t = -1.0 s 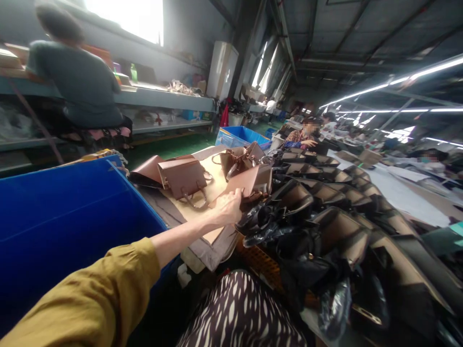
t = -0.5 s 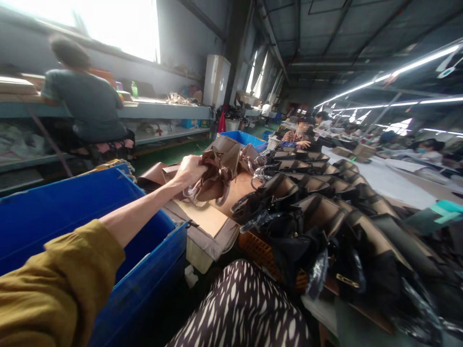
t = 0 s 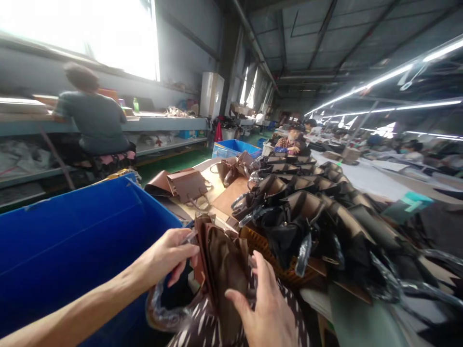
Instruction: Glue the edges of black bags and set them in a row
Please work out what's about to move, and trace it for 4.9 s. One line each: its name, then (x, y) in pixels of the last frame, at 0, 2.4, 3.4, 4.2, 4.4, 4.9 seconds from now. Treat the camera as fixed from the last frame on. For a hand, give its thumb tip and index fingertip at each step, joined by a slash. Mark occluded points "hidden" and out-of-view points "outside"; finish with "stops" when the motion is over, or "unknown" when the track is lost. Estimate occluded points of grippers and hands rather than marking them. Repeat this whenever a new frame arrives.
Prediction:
brown leather handbag: (218, 275) hidden (254, 292) (278, 312) (279, 324) outside

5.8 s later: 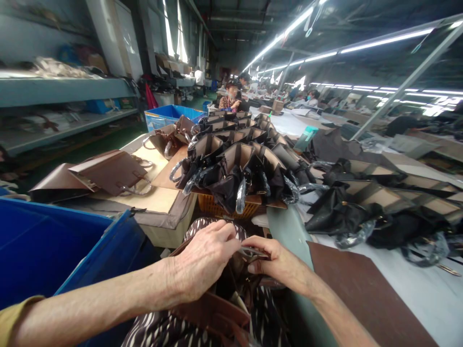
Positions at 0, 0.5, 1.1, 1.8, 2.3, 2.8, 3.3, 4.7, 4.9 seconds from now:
brown leather handbag: (223, 297) (229, 297) (229, 292) (227, 292) (226, 291) (227, 288) (223, 287) (224, 283) (224, 282)
left hand: (231, 251)/(235, 259) (239, 266)/(241, 270) (233, 264)/(239, 271) (236, 254)/(242, 266) (236, 261)/(235, 272) unknown
right hand: (252, 272)/(237, 251) (250, 255)/(240, 249) (255, 258)/(246, 248) (253, 246)/(251, 255) (252, 250)/(251, 260) (253, 242)/(248, 252) (249, 246)/(246, 247) (247, 240)/(244, 249) (247, 240)/(244, 250)

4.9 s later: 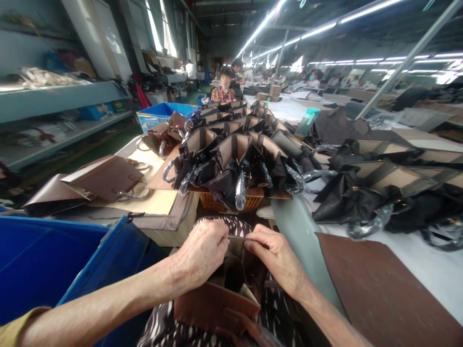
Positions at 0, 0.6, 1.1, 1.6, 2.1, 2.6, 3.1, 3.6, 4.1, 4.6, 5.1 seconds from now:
brown leather handbag: (224, 292) (222, 292) (220, 296) (218, 289) (214, 309) (218, 303) (217, 304) (222, 301) (227, 300) (230, 290) (233, 292)
left hand: (224, 239)/(224, 250) (221, 242)/(221, 248) (220, 254)/(219, 245) (172, 252)/(190, 236) (163, 255)/(191, 258) (200, 254)/(212, 239) (183, 250)/(198, 243) (195, 245)/(202, 247) (192, 244)/(208, 241) (200, 238)/(225, 239) (210, 239)/(227, 242)
right hand: (247, 241)/(245, 253) (246, 242)/(244, 254) (237, 241)/(233, 250) (239, 237)/(246, 249) (243, 264)/(259, 287) (246, 259)/(255, 278) (250, 250)/(264, 272) (252, 249)/(265, 271) (257, 243)/(269, 261) (257, 242)/(273, 257) (260, 244)/(275, 260)

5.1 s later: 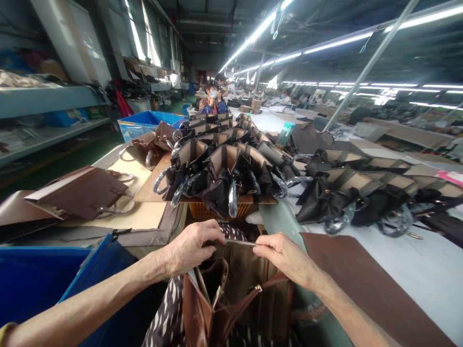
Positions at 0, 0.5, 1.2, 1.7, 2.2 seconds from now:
left hand: (209, 248)/(226, 249) (221, 244)/(224, 249) (220, 245)/(224, 250) (221, 246)/(224, 250) (211, 251)/(223, 234)
right hand: (256, 247)/(271, 261) (255, 249)/(270, 262) (242, 245)/(241, 252) (241, 245)/(238, 249) (234, 243)/(229, 250)

